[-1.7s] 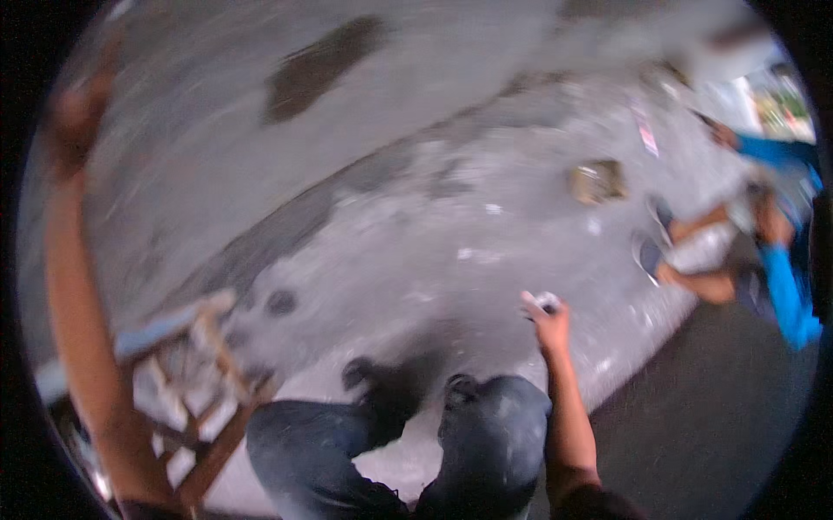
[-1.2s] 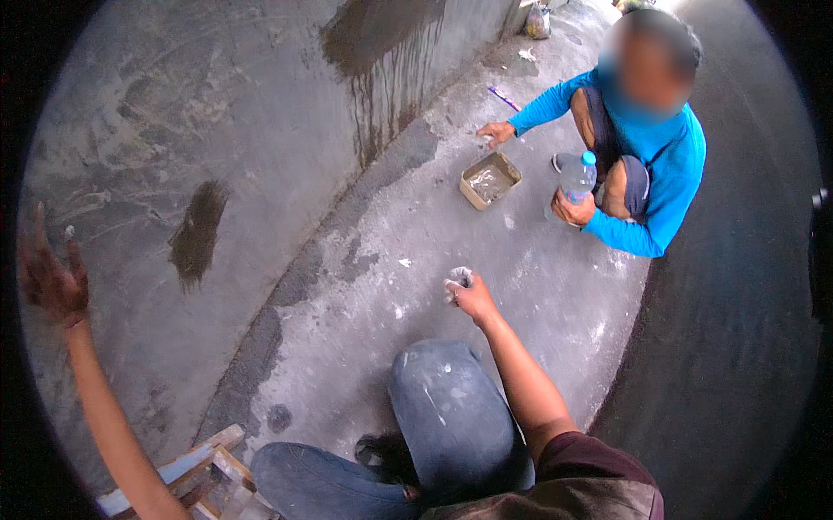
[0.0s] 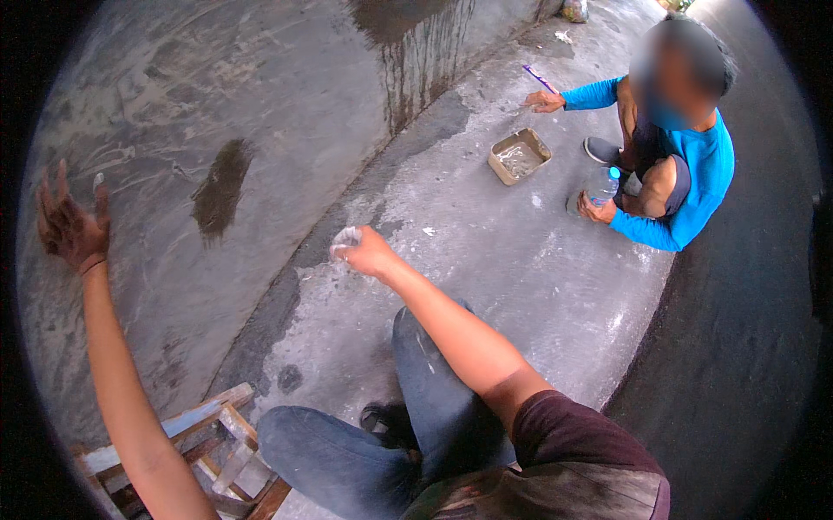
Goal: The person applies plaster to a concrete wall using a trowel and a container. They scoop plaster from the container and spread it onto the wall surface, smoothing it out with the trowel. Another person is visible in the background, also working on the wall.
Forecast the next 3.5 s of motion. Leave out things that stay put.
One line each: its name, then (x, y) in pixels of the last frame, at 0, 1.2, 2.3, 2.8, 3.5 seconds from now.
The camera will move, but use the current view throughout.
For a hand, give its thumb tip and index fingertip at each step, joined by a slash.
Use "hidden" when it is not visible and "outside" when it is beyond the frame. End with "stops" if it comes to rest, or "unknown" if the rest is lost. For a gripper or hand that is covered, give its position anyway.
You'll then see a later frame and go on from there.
metal putty knife (trowel): hidden hidden (524, 88) (524, 88) (508, 168)
right hand: (334, 250)/(338, 249) (334, 268)/(345, 254) (442, 276)/(457, 260) (474, 286)/(485, 275) (517, 188)/(531, 171)

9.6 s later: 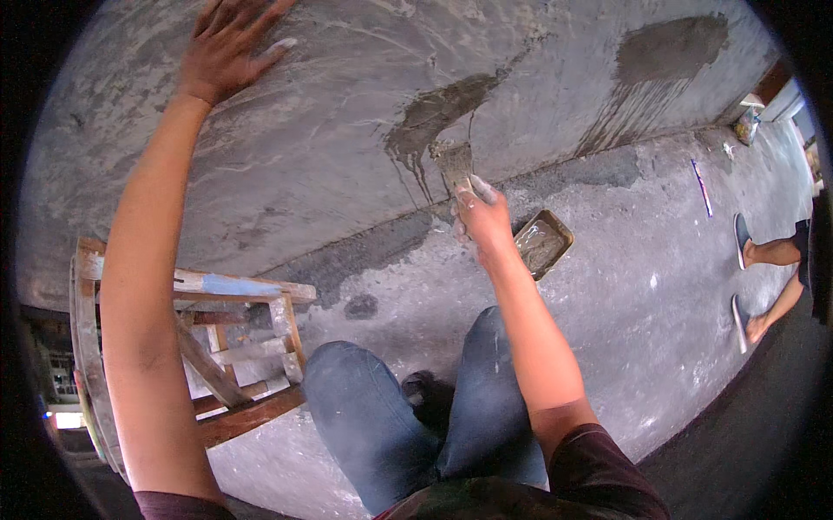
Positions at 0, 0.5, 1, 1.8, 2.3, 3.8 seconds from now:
metal putty knife (trowel): (456, 169) (436, 147) (402, 137) (390, 141) (420, 132) (444, 122)
right hand: (461, 191)/(458, 184) (429, 167)/(435, 158) (376, 162)/(384, 153) (346, 177)/(387, 145) (382, 162)/(412, 143) (412, 165)/(450, 136)

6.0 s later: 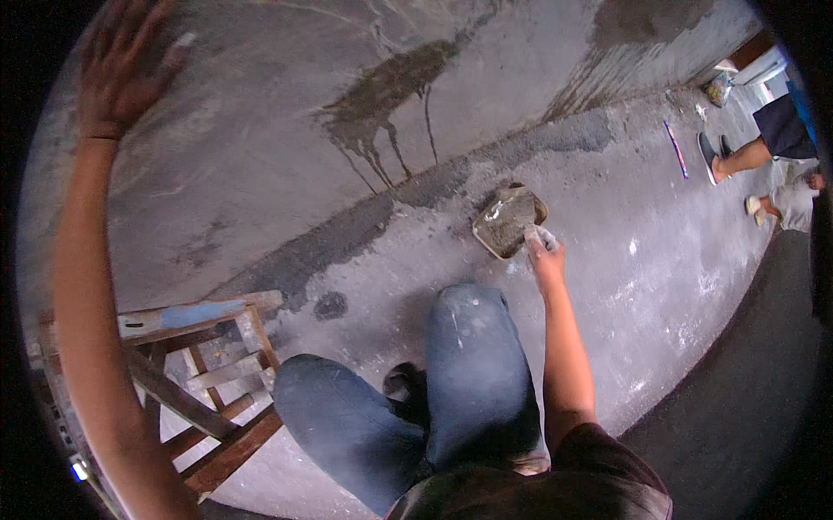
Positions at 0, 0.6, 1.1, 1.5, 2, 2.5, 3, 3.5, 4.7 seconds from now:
metal putty knife (trowel): (523, 217) (423, 125) (379, 110) (424, 139) (357, 112) (406, 83) (405, 123) (375, 116) (328, 126)
right hand: (530, 231)/(528, 228) (402, 167)/(427, 155) (330, 161)/(373, 128) (397, 177)/(419, 155) (332, 161)/(353, 137) (370, 132)/(412, 93) (373, 168)/(415, 114) (357, 185)/(391, 126) (278, 181)/(330, 134)

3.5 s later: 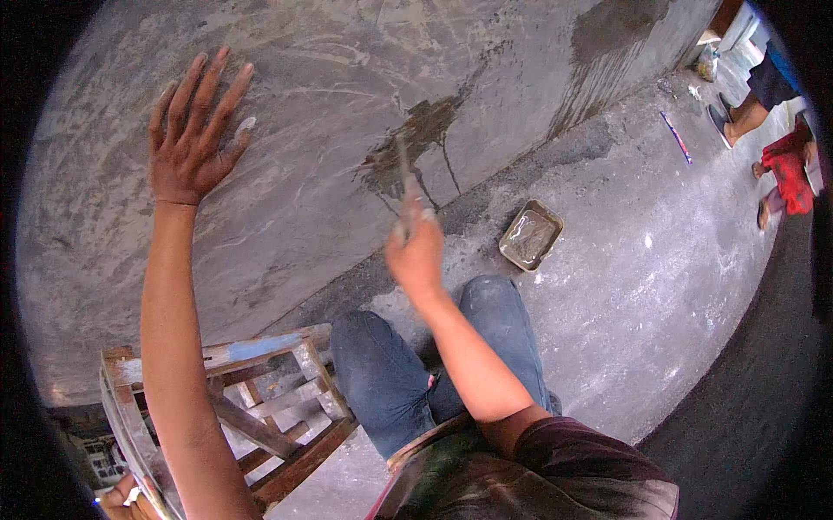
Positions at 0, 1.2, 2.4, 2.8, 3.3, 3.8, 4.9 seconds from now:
metal putty knife (trowel): (405, 169) (365, 179) (402, 164) (365, 214) (423, 167) (430, 193) (413, 197)
left hand: (248, 120)/(253, 72) (249, 116)/(255, 69) (250, 119)/(255, 72) (247, 119)/(254, 71) (243, 118)/(251, 69) (244, 121)/(235, 77) (250, 115)/(248, 67)
right hand: (398, 227)/(419, 176) (328, 229)/(368, 186) (367, 210)/(402, 174) (367, 257)/(384, 219) (423, 184)/(424, 206) (428, 212)/(428, 219) (418, 217)/(416, 207)

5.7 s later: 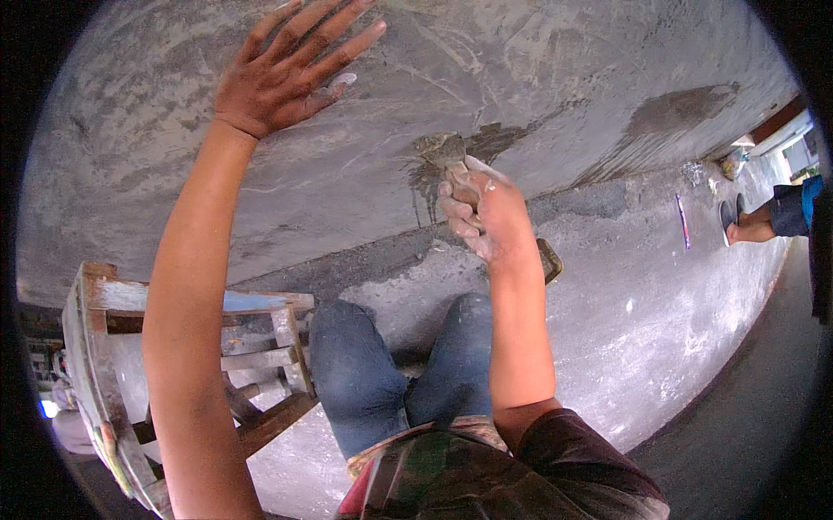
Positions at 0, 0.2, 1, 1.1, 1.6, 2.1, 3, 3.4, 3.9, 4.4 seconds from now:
metal putty knife (trowel): (446, 156) (496, 177) (523, 128) (543, 125) (445, 197) (457, 157) (516, 152) (514, 178) (457, 176) (497, 169)
right hand: (466, 175)/(457, 167) (510, 204)/(500, 193) (554, 151)/(538, 139) (569, 165)/(555, 146) (460, 213)/(451, 206) (485, 176)/(475, 170) (532, 165)/(521, 158) (531, 209)/(523, 190) (470, 189)/(462, 186) (524, 208)/(505, 189)

